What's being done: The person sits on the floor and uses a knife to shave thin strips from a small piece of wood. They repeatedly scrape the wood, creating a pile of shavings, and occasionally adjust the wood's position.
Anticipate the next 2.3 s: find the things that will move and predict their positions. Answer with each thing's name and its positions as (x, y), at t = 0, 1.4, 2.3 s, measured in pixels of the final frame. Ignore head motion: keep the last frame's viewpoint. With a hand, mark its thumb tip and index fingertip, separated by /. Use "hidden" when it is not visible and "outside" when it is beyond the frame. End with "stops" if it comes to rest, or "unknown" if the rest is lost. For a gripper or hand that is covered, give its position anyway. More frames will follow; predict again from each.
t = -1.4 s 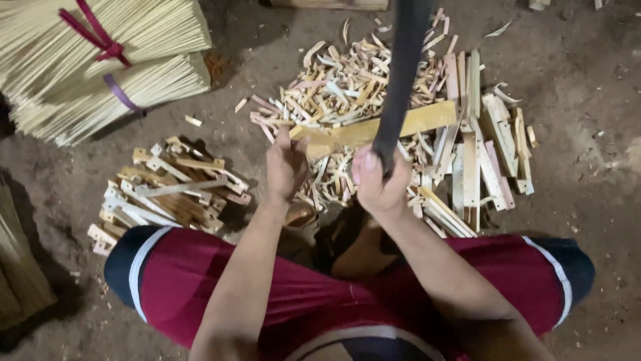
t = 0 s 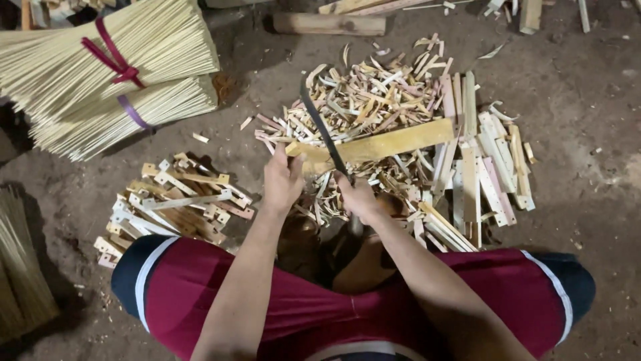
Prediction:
long dark-bladed knife: (327, 138) (373, 99) (325, 138)
left hand: (306, 155)/(297, 146) (321, 157)/(310, 151) (313, 161)/(304, 151)
right hand: (338, 175)/(341, 195) (352, 167)/(345, 180) (338, 176)/(341, 192)

